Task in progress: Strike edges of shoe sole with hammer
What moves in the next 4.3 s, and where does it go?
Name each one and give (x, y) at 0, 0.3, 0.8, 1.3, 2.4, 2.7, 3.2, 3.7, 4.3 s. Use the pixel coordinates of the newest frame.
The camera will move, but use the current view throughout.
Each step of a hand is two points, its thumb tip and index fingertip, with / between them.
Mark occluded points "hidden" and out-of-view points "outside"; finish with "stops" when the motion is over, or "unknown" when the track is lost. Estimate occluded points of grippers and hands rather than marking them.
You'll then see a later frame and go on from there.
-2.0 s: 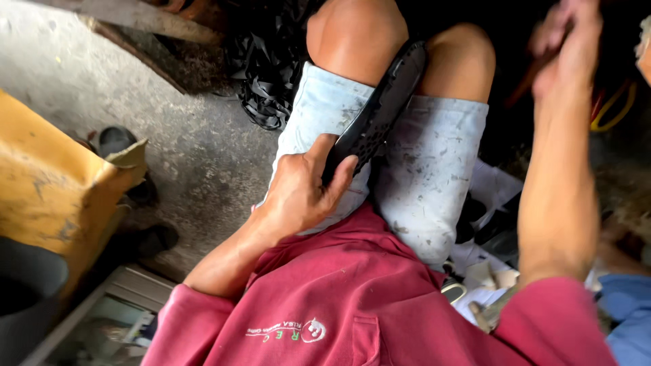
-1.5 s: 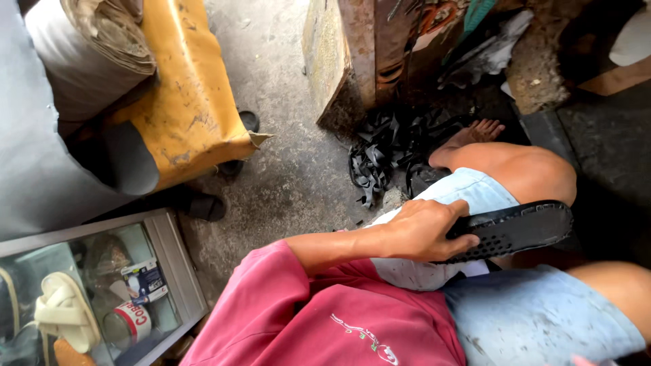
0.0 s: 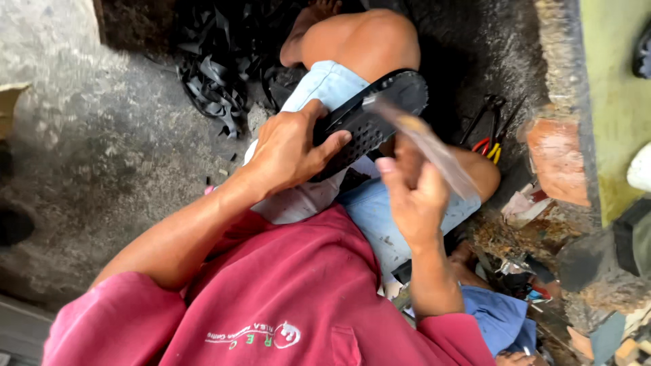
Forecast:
black rubber shoe sole: (364, 122) (373, 122) (353, 143) (347, 148) (341, 155) (340, 151) (330, 147) (322, 142) (328, 136)
cobbler's hammer with wooden handle: (415, 137) (449, 153) (476, 171) (395, 146) (395, 134) (379, 135) (400, 129) (468, 168) (445, 187)
left hand: (347, 135)/(325, 119) (350, 134)/(329, 119) (348, 154)/(325, 119) (349, 147)/(325, 115) (332, 151)/(330, 116) (333, 148)/(328, 112) (314, 156)/(301, 121) (309, 149)/(293, 117) (313, 140)/(301, 102)
right hand: (384, 154)/(402, 147) (385, 145)/(406, 123) (430, 189)/(419, 159) (382, 170)/(390, 160) (394, 162)/(405, 158) (382, 157)/(399, 155) (399, 155)/(400, 155) (404, 158)/(402, 158) (375, 154)/(382, 154)

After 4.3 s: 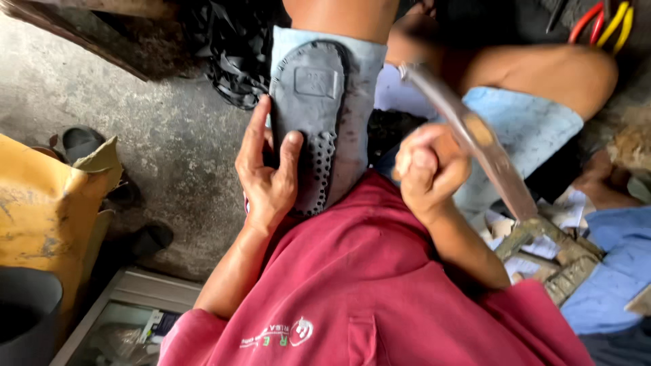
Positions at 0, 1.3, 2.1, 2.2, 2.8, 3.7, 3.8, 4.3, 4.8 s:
black rubber shoe sole: (307, 124) (353, 133) (406, 138) (421, 133) (381, 100) (367, 102) (360, 107) (452, 105) (463, 108)
cobbler's hammer with wooden handle: (473, 137) (466, 125) (493, 137) (528, 207) (471, 152) (424, 124) (400, 118) (606, 228) (519, 150)
left hand: (293, 134)/(263, 101) (334, 146)/(324, 131) (373, 150)/(377, 134) (373, 151)/(375, 136) (342, 141)/(337, 133) (328, 119)/(318, 124) (325, 119)/(316, 125) (352, 160)/(367, 147) (397, 138)/(404, 120)
right hand: (367, 126)/(380, 120) (392, 183)/(415, 159) (456, 174)/(503, 141) (462, 202)/(485, 182) (428, 187)/(432, 153) (380, 144)/(394, 135) (380, 143)/(395, 135) (522, 247)/(518, 209) (481, 179)/(498, 152)

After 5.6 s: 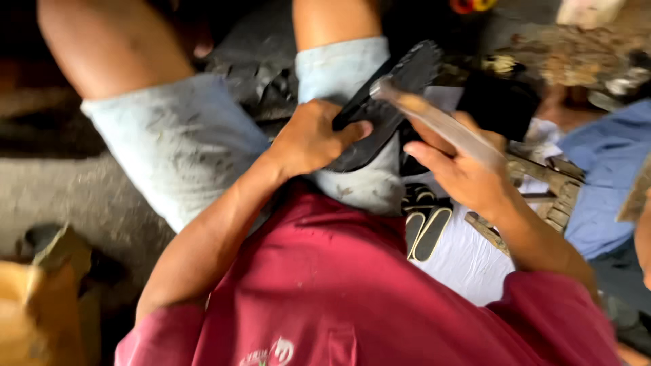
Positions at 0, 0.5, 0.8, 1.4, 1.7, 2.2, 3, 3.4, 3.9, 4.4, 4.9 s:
black rubber shoe sole: (384, 110) (371, 107) (364, 111) (354, 116) (360, 114) (372, 101) (360, 120) (374, 138) (360, 127) (344, 131) (346, 140)
cobbler's hammer with wooden handle: (432, 117) (406, 116) (405, 122) (433, 122) (471, 113) (440, 123) (426, 87) (488, 159) (400, 133) (520, 167) (505, 164)
left hand: (367, 125)/(331, 140) (365, 127)/(325, 136) (361, 129)/(324, 139) (333, 155)/(317, 148) (344, 136)/(330, 140) (352, 126)/(339, 139) (340, 147)/(325, 154) (357, 171)/(339, 146) (348, 149)/(322, 137) (341, 152)/(311, 153) (346, 160)/(321, 148)
right hand: (412, 142)/(415, 121) (396, 142)/(414, 117) (393, 136)/(395, 110) (420, 153)/(426, 130) (435, 155)/(440, 140) (407, 146)/(420, 134) (406, 131)/(417, 107) (457, 191)/(467, 159) (395, 162)/(422, 138) (470, 175)/(470, 158) (451, 170)/(464, 163)

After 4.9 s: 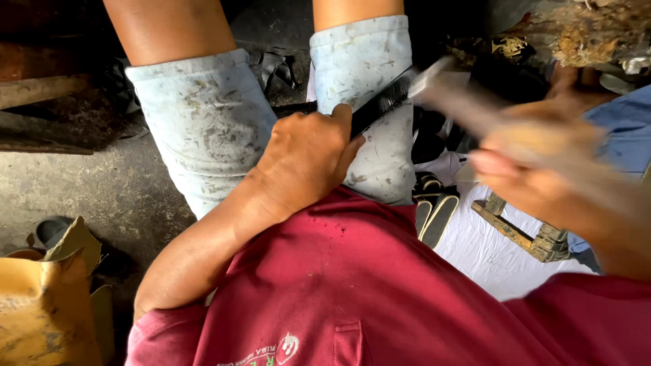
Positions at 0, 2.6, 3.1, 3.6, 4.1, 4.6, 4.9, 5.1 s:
black rubber shoe sole: (361, 119) (360, 122) (351, 119) (351, 121) (364, 114) (375, 118) (373, 122) (369, 122)
cobbler's hammer with wooden handle: (529, 137) (479, 190) (600, 119) (402, 111) (382, 125) (530, 114) (458, 146) (469, 136)
left hand: (361, 140)/(335, 128) (367, 134)/(346, 126) (377, 107)/(346, 118) (369, 117)/(349, 122) (361, 116)/(348, 113) (371, 140)/(353, 127) (370, 145)/(350, 132) (364, 146)/(343, 131)
right hand: (471, 146)/(485, 138) (430, 161)/(462, 138) (521, 130)/(527, 98) (416, 124)/(429, 107) (394, 142)/(432, 116) (495, 144)/(487, 127) (447, 162)/(460, 134) (445, 158)/(459, 137)

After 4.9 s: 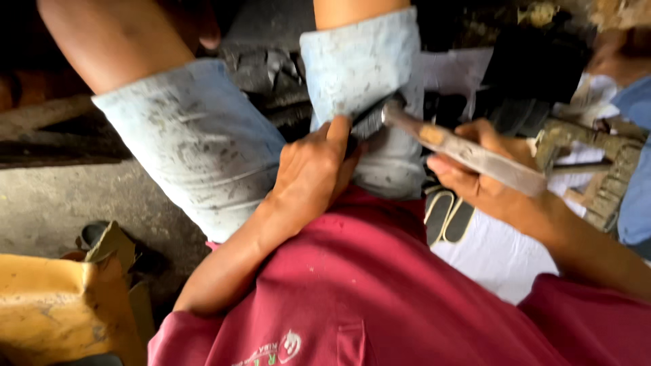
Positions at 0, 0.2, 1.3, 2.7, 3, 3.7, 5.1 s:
black rubber shoe sole: (361, 126) (356, 125) (339, 126) (356, 113) (362, 113) (352, 113) (328, 70)
cobbler's hammer with wooden handle: (453, 145) (463, 134) (402, 126) (444, 67) (454, 64) (438, 93) (395, 84)
left hand: (360, 149)/(338, 138) (354, 150)/(331, 137) (344, 123)/(318, 126) (357, 101)/(342, 107) (357, 99)/(343, 109) (353, 94)/(337, 108) (327, 55)/(312, 68)
right hand: (441, 163)/(455, 133) (438, 159)/(453, 136) (410, 134)/(450, 105) (441, 105)/(448, 91) (424, 90)/(435, 90) (417, 120)/(440, 103) (394, 114)/(428, 108)

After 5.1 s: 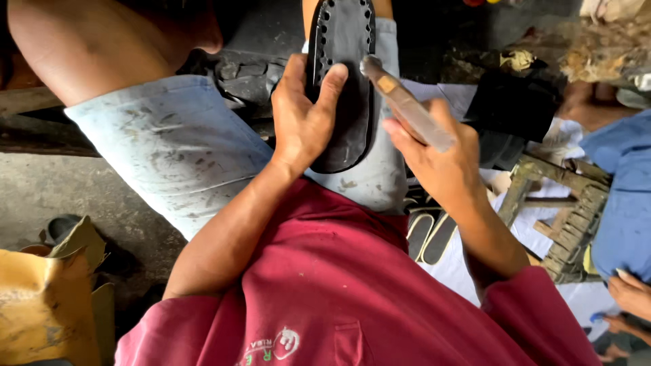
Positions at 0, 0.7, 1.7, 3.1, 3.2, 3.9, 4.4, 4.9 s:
black rubber shoe sole: (342, 81) (357, 42) (346, 151) (337, 162) (347, 154) (358, 141) (344, 152) (342, 152)
cobbler's hammer with wooden handle: (402, 102) (448, 168) (443, 189) (402, 200) (441, 195) (412, 179) (434, 199) (399, 170)
left hand: (343, 67)/(326, 78) (353, 4)/(332, 20) (345, 169)/(328, 167) (332, 192)/(330, 165) (350, 182)/(340, 154) (364, 162)/(349, 154) (335, 175)/(345, 149) (332, 174)/(339, 158)
right hand: (398, 130)/(431, 127) (408, 146)/(430, 150) (435, 187)/(448, 169) (391, 203)/(390, 175) (412, 206)/(431, 165) (427, 191)/(439, 165) (428, 167)/(397, 161) (397, 180)/(402, 148)

